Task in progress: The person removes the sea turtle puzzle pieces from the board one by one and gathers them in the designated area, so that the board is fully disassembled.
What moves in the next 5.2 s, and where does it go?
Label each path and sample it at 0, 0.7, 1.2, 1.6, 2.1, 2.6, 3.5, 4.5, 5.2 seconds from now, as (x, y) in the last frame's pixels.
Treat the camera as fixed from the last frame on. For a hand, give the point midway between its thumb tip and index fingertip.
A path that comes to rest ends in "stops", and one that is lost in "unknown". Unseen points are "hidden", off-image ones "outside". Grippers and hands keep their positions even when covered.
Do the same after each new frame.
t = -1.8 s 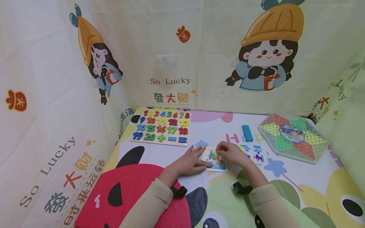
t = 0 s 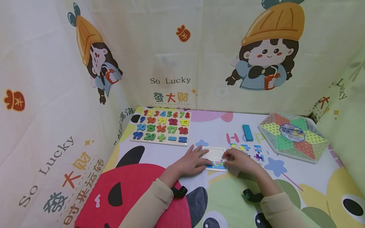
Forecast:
green, pink and blue corner puzzle piece: (222, 164) (222, 164) (223, 165) (223, 164) (236, 163) (257, 166) (264, 171) hidden (264, 171)
right hand: (225, 163) (223, 166) (224, 162) (225, 162) (239, 160) (259, 163) (267, 168) (235, 162) (218, 164)

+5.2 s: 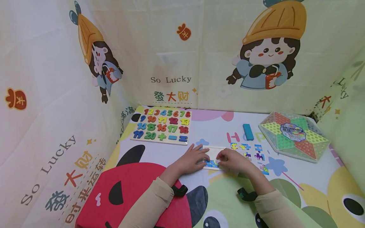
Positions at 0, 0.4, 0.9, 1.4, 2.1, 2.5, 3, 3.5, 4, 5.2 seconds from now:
blue and green edge puzzle piece: (216, 164) (215, 164) (215, 164) (215, 164) (231, 163) (245, 164) (249, 166) stops
right hand: (218, 163) (218, 164) (218, 164) (218, 162) (236, 161) (249, 163) (252, 165) (253, 165) (244, 160) (209, 161)

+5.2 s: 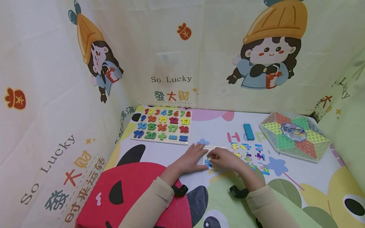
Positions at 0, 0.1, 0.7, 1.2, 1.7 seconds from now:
blue corner puzzle piece: (208, 163) (208, 163) (208, 162) (208, 162) (218, 160)
right hand: (210, 161) (209, 161) (209, 160) (209, 160) (221, 156)

